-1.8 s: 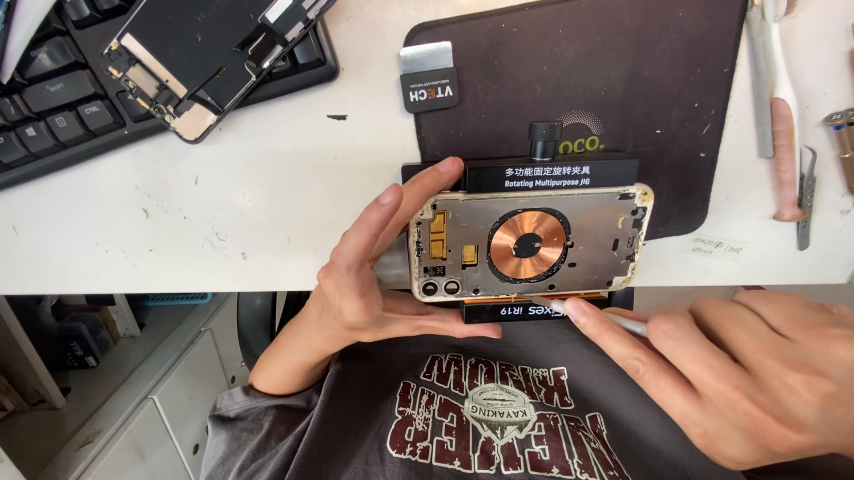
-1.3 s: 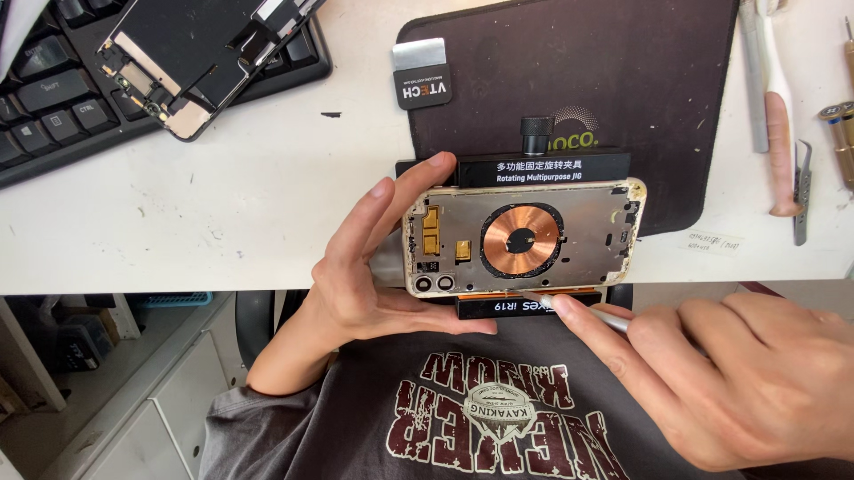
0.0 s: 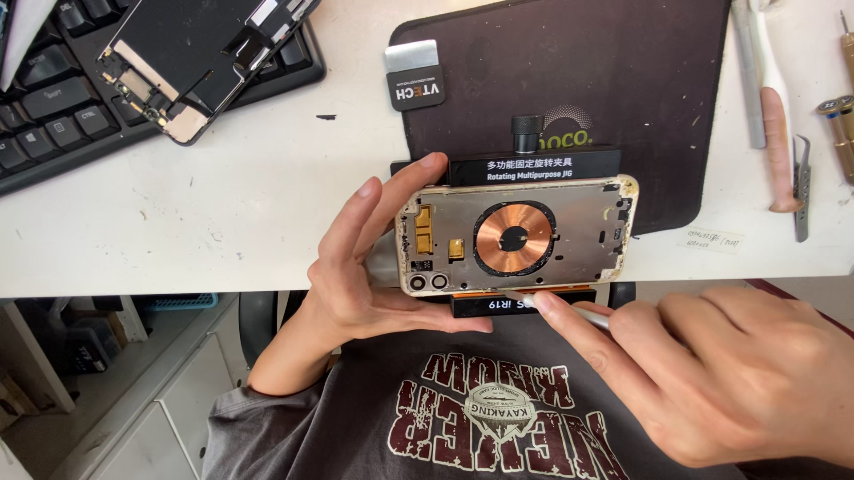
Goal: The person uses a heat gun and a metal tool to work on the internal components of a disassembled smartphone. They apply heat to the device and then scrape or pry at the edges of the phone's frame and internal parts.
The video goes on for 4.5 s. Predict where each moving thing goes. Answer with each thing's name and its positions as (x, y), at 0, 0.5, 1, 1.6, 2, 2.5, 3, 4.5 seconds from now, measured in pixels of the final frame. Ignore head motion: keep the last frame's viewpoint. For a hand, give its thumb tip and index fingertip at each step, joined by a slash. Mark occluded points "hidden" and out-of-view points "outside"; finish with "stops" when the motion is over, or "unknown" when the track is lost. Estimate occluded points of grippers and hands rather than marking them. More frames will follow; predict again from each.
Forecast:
silver metal craft knife: (614, 325) (633, 322) (623, 326) (621, 326) (619, 324) (622, 329) (613, 325) (621, 326)

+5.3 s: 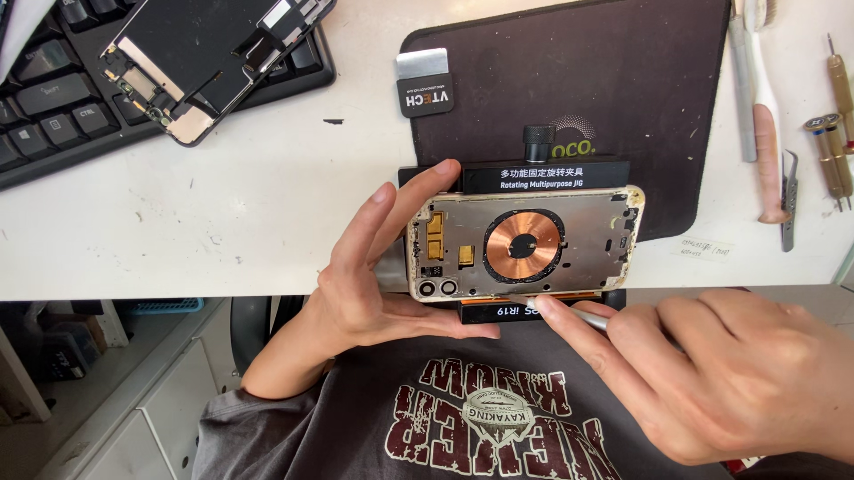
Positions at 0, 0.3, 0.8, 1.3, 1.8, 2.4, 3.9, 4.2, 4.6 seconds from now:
silver metal craft knife: (614, 327) (604, 331) (610, 333) (597, 332) (596, 331) (602, 335) (591, 332) (583, 331) (595, 331)
left hand: (484, 337)/(391, 182) (481, 339)/(393, 183) (477, 342)/(390, 185) (481, 343)/(392, 184) (480, 344)/(393, 183) (479, 343)/(390, 184) (484, 345)/(384, 185) (484, 346)/(372, 193) (483, 345)/(373, 196)
right hand: (612, 324)/(564, 305) (614, 335)/(557, 316) (606, 337)/(557, 313) (601, 327)/(546, 310) (600, 326)/(544, 312) (600, 340)/(548, 316) (618, 338)/(542, 308) (613, 334)/(535, 315) (611, 330)/(546, 313)

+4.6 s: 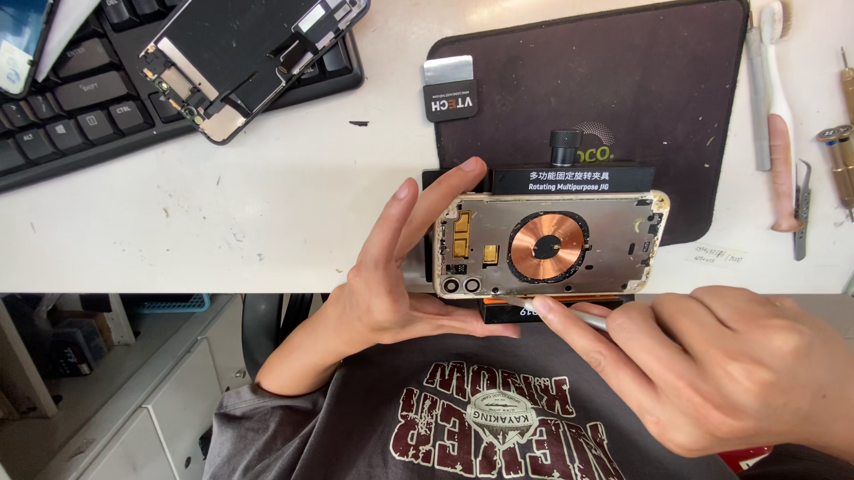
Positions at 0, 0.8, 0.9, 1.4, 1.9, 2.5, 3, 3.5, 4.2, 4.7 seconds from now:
silver metal craft knife: (612, 327) (651, 322) (648, 325) (645, 330) (652, 320) (710, 332) (705, 336) (811, 346) (699, 342) (685, 341)
left hand: (501, 338)/(411, 182) (501, 337)/(416, 178) (503, 332)/(418, 177) (501, 337)/(425, 176) (497, 337)/(421, 179) (492, 333)/(502, 299) (486, 355)/(507, 282) (486, 376)/(515, 300) (516, 353)/(506, 196) (507, 338)/(478, 186)
right hand: (627, 326)/(564, 308) (644, 333)/(595, 307) (641, 351)/(585, 303) (636, 395)/(583, 318) (648, 411)/(602, 305) (667, 338)/(649, 303) (657, 344)/(638, 307) (752, 380)/(713, 388) (669, 347)/(652, 315) (625, 357)/(623, 314)

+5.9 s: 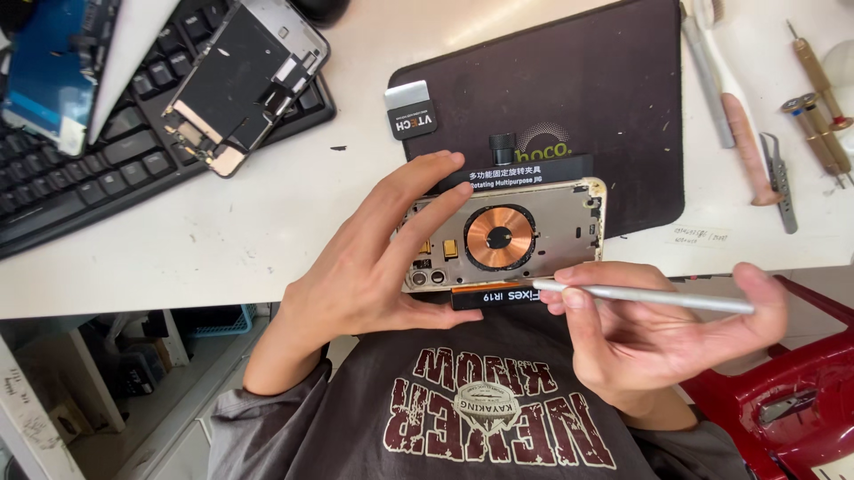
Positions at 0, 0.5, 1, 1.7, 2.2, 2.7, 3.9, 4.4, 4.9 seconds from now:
silver metal craft knife: (632, 295) (641, 312) (636, 299) (637, 294) (633, 289) (622, 290) (613, 284) (602, 287) (609, 291)
right hand: (581, 282)/(707, 248) (589, 280)/(718, 275) (581, 276)/(700, 271) (587, 272)/(709, 259) (582, 271)/(697, 250) (559, 278)/(665, 267) (557, 270)/(655, 260) (547, 274)/(639, 267) (548, 277)/(652, 266)

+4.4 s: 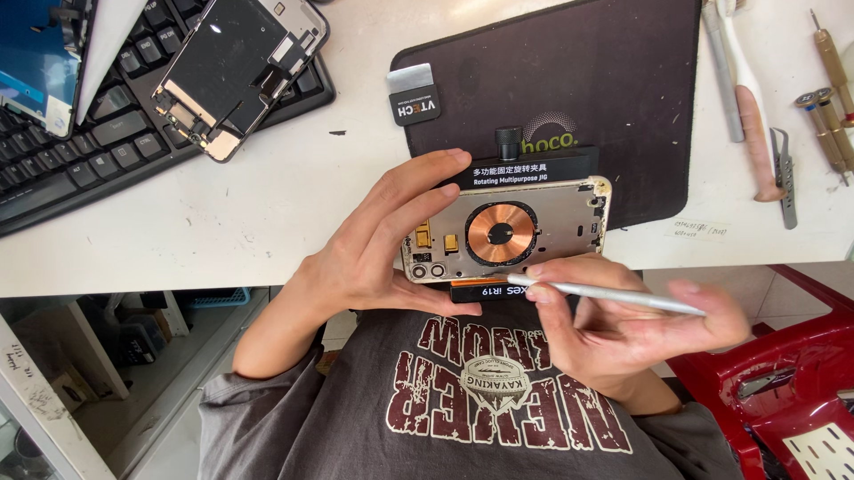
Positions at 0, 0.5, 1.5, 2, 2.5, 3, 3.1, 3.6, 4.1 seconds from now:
silver metal craft knife: (598, 292) (604, 296) (581, 287) (585, 293) (553, 298) (562, 296) (561, 297) (557, 299) (554, 300)
right hand: (544, 276)/(635, 275) (545, 278)/(648, 273) (525, 276)/(627, 273) (530, 278)/(631, 275) (509, 287)/(596, 294) (520, 290)/(611, 296) (515, 280)/(603, 286) (511, 289)/(603, 288) (506, 283)/(588, 288)

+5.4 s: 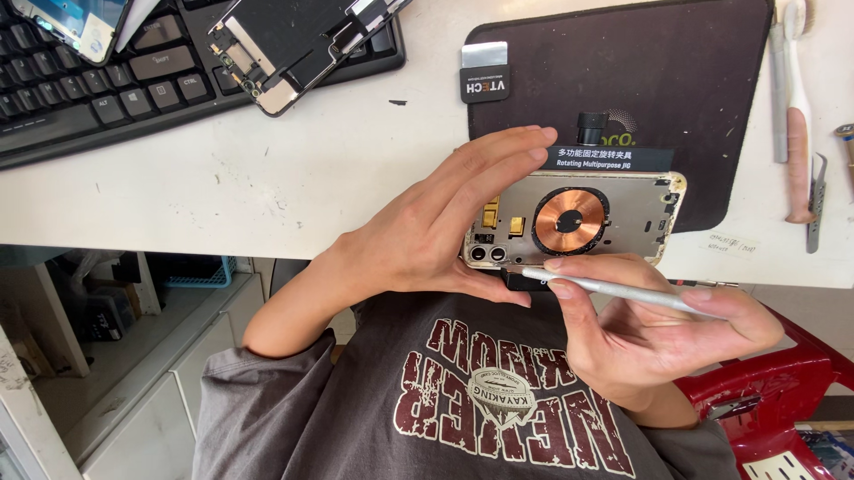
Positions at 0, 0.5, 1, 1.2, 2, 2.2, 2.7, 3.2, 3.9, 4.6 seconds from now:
silver metal craft knife: (607, 288) (610, 291) (601, 287) (591, 287) (586, 282) (586, 293) (588, 294) (579, 293) (581, 304) (598, 317)
left hand: (527, 311)/(537, 156) (522, 316)/(530, 142) (523, 305)/(524, 139) (521, 301)/(519, 138) (521, 298)/(524, 135) (523, 298)/(525, 132) (522, 298)/(531, 129) (521, 299)/(529, 125) (523, 300)/(523, 127) (484, 272)/(476, 259)
right hand: (560, 270)/(664, 286) (562, 276)/(667, 297) (557, 273)/(666, 278) (548, 268)/(652, 281) (548, 268)/(651, 279) (553, 271)/(651, 302) (551, 266)/(654, 292) (544, 271)/(630, 300) (547, 298)/(567, 271) (565, 322)/(581, 289)

